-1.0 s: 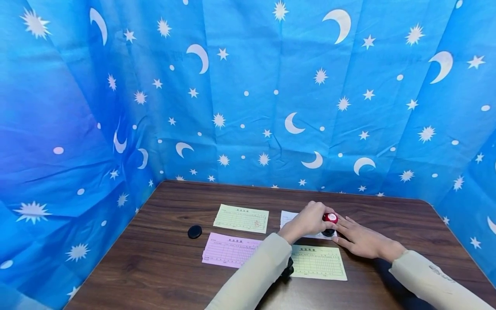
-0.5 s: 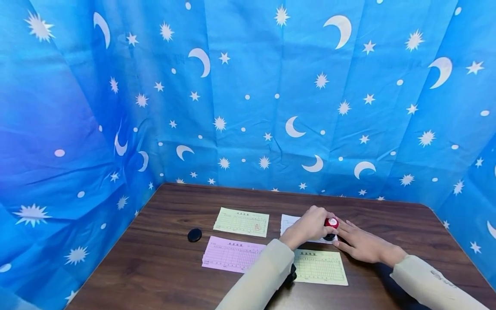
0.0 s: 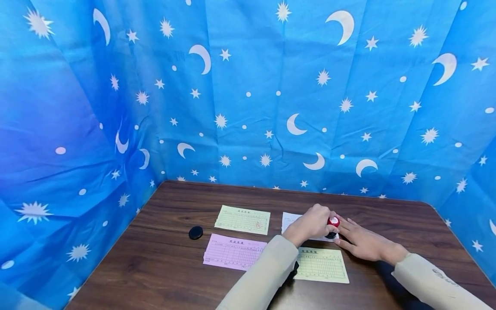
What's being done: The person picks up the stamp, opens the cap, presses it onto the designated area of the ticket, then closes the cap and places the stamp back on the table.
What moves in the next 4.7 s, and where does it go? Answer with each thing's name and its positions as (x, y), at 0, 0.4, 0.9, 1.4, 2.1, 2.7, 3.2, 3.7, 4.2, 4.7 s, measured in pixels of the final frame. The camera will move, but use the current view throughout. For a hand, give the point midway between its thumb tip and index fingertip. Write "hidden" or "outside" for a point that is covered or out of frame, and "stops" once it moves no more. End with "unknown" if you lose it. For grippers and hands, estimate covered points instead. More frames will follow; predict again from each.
red and black stamp: (332, 226) (333, 227) (333, 226) (332, 227) (332, 226) (322, 220) (306, 226) (282, 231) (261, 241) (245, 248)
left hand: (323, 224) (323, 224) (324, 224) (323, 225) (324, 223) (315, 218) (299, 223) (278, 229) (256, 240) (240, 246)

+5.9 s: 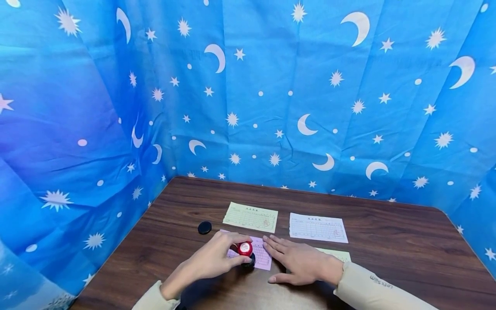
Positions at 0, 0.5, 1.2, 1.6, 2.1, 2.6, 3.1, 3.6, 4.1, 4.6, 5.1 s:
red and black stamp: (246, 253) (248, 253) (259, 249) stops
left hand: (242, 248) (244, 245) (254, 244) (257, 245) (256, 244) (256, 243) (257, 245) (255, 244) (255, 245) (256, 245) (258, 249)

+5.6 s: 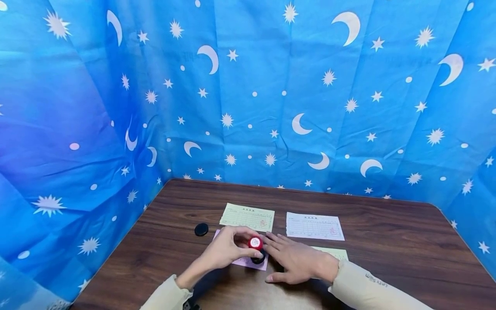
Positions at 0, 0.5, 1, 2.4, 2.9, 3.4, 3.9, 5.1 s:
red and black stamp: (257, 249) (263, 252) (266, 250) (277, 256) (303, 257) (322, 254) (339, 261) (342, 263)
left hand: (251, 243) (257, 247) (260, 245) (272, 251) (298, 252) (317, 249) (334, 256) (339, 258)
right hand: (252, 257) (275, 249) (306, 259) (328, 268) stops

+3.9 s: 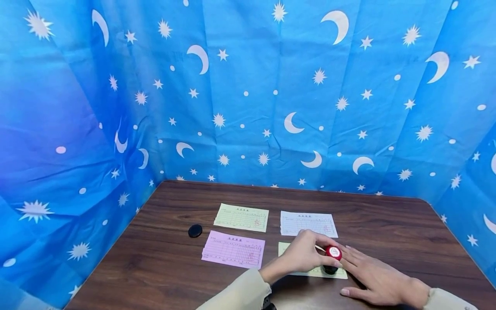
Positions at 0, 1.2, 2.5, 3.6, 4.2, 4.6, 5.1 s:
red and black stamp: (332, 258) (335, 260) (336, 261) (336, 261) (299, 245) (273, 242) (245, 243)
left hand: (327, 254) (332, 256) (329, 258) (328, 258) (294, 244) (269, 241) (241, 238)

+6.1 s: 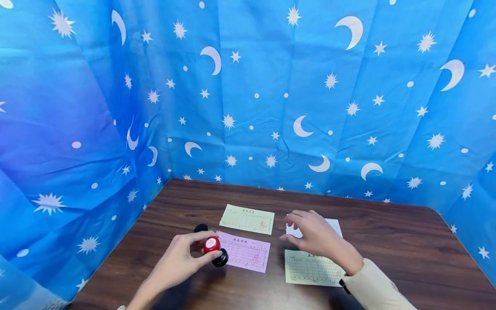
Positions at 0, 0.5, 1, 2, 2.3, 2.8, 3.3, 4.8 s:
red and black stamp: (215, 250) (200, 250) (189, 254) (174, 254) (177, 254) (180, 254) (191, 251) (270, 249)
round black stamp cap: (201, 228) (201, 228) (201, 228) (201, 229) (200, 230) (196, 226) (220, 216) (300, 244)
left hand: (212, 241) (196, 241) (184, 244) (169, 244) (172, 243) (174, 244) (184, 241) (254, 247)
right hand: (271, 230) (239, 228) (215, 227) (191, 226) (190, 228) (185, 225) (205, 216) (286, 243)

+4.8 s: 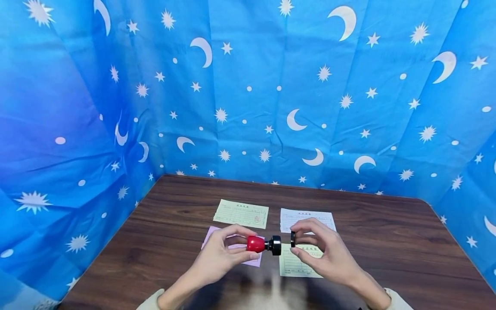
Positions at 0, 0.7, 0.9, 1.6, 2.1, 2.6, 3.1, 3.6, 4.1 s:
red and black stamp: (263, 245) (274, 241) (275, 241) (275, 242) (275, 244) (272, 245) (266, 242) (231, 220) (208, 219)
round black stamp cap: (293, 239) (294, 242) (293, 242) (292, 243) (293, 245) (289, 249) (280, 248) (238, 228) (212, 228)
left hand: (247, 243) (257, 239) (258, 240) (258, 239) (259, 242) (255, 241) (251, 233) (222, 213) (202, 212)
right hand: (279, 238) (282, 240) (281, 240) (278, 241) (279, 243) (276, 245) (280, 243) (308, 229) (323, 224)

